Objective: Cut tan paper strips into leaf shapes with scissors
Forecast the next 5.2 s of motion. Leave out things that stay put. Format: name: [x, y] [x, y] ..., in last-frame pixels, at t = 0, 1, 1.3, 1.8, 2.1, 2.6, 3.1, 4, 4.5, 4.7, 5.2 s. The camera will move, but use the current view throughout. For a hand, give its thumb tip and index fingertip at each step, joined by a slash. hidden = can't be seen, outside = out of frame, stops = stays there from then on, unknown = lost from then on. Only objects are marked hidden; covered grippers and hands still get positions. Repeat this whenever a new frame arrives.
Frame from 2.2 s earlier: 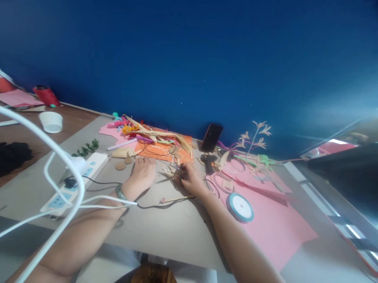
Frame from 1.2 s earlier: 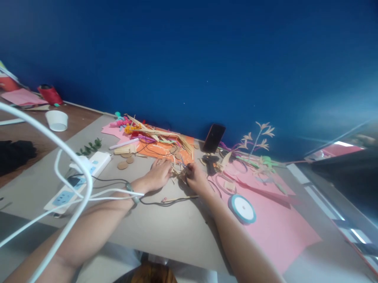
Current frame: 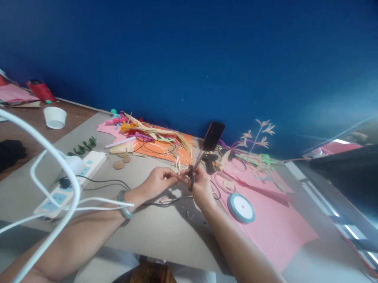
dark-handled scissors: [194, 167] [200, 165] [195, 166] [181, 179] [182, 178] [184, 174] [183, 184] [180, 179] stops
tan paper strip: [178, 176] [181, 178] [180, 172] [173, 165] [173, 165] [176, 165] [177, 176] [172, 165] stops
left hand: [179, 178]/[178, 183] [182, 183]/[179, 185] [178, 173]/[174, 173] [172, 165]/[169, 165] [172, 165]/[169, 164] [176, 172]/[173, 170] [178, 177]/[174, 177] [171, 165]/[169, 165] stops
right hand: [180, 175]/[188, 173] [184, 173]/[192, 173] [182, 175]/[188, 172] [173, 190]/[183, 189] [174, 188]/[181, 189] [179, 181]/[189, 187] [180, 191]/[177, 189] [176, 187]/[184, 188] [174, 188]/[185, 189] stops

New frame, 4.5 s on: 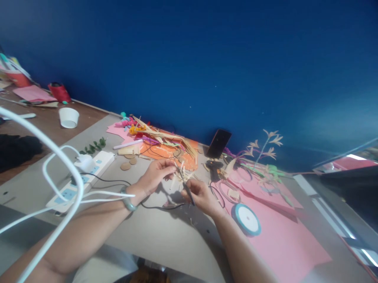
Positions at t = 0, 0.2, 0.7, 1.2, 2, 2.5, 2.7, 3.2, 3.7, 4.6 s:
dark-handled scissors: [185, 184] [185, 184] [186, 184] [187, 183] [186, 183] [188, 182] [196, 174] [205, 171] [207, 176] [184, 185]
tan paper strip: [178, 170] [178, 169] [178, 168] [178, 168] [178, 168] [177, 168] [180, 174] [186, 180] [180, 191] [178, 171]
left hand: [178, 169]/[175, 169] [177, 169]/[174, 170] [177, 169]/[174, 170] [178, 168]/[175, 169] [177, 169]/[174, 170] [177, 168]/[174, 169] [179, 173]/[177, 173] [185, 181]/[182, 184] [186, 189]/[182, 194] [176, 169]/[175, 173]
right hand: [179, 192]/[190, 194] [180, 192]/[190, 194] [181, 191]/[193, 195] [182, 191]/[191, 193] [179, 192]/[191, 194] [183, 190]/[193, 193] [186, 185]/[193, 186] [188, 182]/[194, 179] [188, 186]/[195, 181] [178, 193]/[187, 195]

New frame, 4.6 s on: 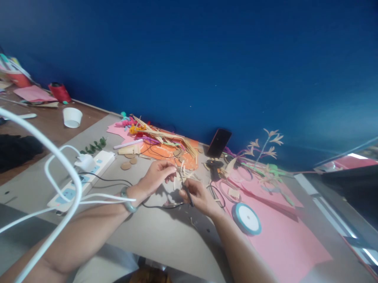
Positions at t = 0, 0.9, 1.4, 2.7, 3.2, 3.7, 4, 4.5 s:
dark-handled scissors: [184, 185] [185, 182] [199, 173] [191, 179] [184, 183] [184, 183] [184, 183] [187, 179]
tan paper strip: [178, 171] [178, 167] [183, 180] [183, 172] [178, 168] stops
left hand: [176, 168]/[176, 172] [176, 167]/[175, 173] [183, 179]/[182, 178] [181, 172]/[177, 174] [177, 168]/[176, 169] stops
right hand: [178, 192]/[188, 194] [179, 189]/[189, 191] [185, 183]/[191, 182] [183, 184]/[190, 184] [178, 192]/[187, 192] [177, 191]/[187, 193] [178, 190]/[188, 193] [182, 186]/[192, 189]

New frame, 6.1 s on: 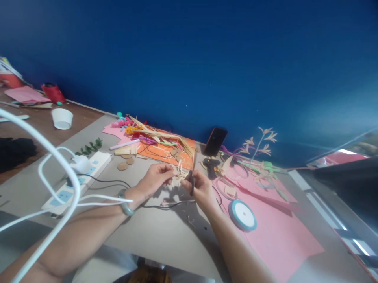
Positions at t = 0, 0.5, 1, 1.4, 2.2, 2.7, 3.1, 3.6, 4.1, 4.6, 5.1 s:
dark-handled scissors: [193, 172] [184, 185] [184, 185] [184, 186] [185, 184] [174, 179] [174, 178] [176, 179] [192, 171] [191, 173] [180, 182]
tan paper strip: [178, 175] [173, 170] [173, 170] [172, 170] [173, 168] hidden hidden hidden hidden hidden hidden
tan paper strip: hidden hidden hidden hidden hidden hidden hidden [170, 185] [179, 178] [178, 174] [173, 168]
left hand: [178, 171]/[174, 176] [172, 167]/[172, 171] [172, 167]/[171, 171] [172, 167]/[170, 172] [171, 166]/[170, 170] [150, 172]/[149, 175] [144, 174]/[147, 173] [169, 187]/[167, 186] [180, 179]/[178, 180] [176, 172]/[174, 176] [173, 167]/[172, 170]
right hand: [180, 182]/[189, 180] [177, 198]/[189, 194] [178, 198]/[189, 194] [179, 197]/[190, 195] [179, 191]/[191, 192] [178, 186]/[178, 183] [179, 186]/[179, 184] [181, 188]/[183, 186] [179, 180]/[187, 178] [177, 181]/[185, 179] [172, 189]/[182, 189]

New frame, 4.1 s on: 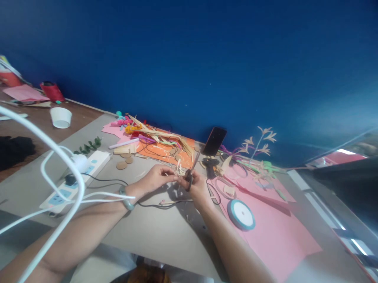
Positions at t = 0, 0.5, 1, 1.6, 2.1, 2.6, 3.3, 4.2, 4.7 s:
dark-handled scissors: [191, 171] [190, 172] [179, 182] [179, 181] [179, 181] [181, 181] [201, 172] [198, 172] [185, 180]
tan paper strip: [178, 178] [177, 174] [173, 167] [173, 167] [173, 167] [173, 166] [182, 178] [180, 184] [177, 171]
left hand: [179, 178]/[177, 179] [175, 171]/[173, 175] [172, 166]/[171, 169] [172, 166]/[171, 170] [172, 165]/[170, 171] [172, 166]/[171, 171] [181, 183]/[178, 183] [181, 186]/[178, 188] [175, 171]/[174, 172]
right hand: [178, 179]/[186, 178] [176, 180]/[184, 178] [171, 188]/[181, 188] [170, 189]/[183, 189] [172, 188]/[184, 188] [173, 189]/[186, 188] [182, 180]/[190, 174] [180, 183]/[189, 177] [178, 186]/[185, 186]

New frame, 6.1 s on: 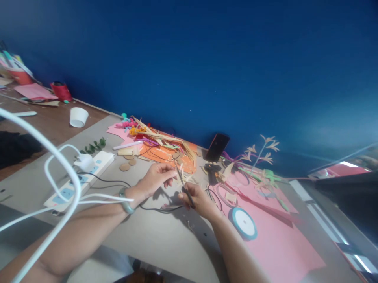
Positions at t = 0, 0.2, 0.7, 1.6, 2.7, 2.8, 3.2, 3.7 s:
dark-handled scissors: [184, 187] [184, 187] [190, 181] [198, 178] [184, 189] [184, 189] [185, 188] [202, 176]
tan paper strip: [178, 173] [178, 173] [179, 174] [182, 188] [178, 174] [178, 174] [178, 173] [184, 185]
left hand: [177, 172]/[175, 176] [177, 172]/[176, 176] [178, 172]/[175, 176] [182, 191]/[179, 194] [177, 173]/[175, 175] [177, 174]/[175, 175] [178, 174]/[175, 176] [184, 186]/[180, 186]
right hand: [177, 194]/[188, 196] [176, 194]/[188, 197] [180, 188]/[191, 191] [183, 187]/[192, 185] [176, 198]/[185, 198] [177, 198]/[186, 198] [178, 195]/[188, 197] [183, 185]/[192, 181]

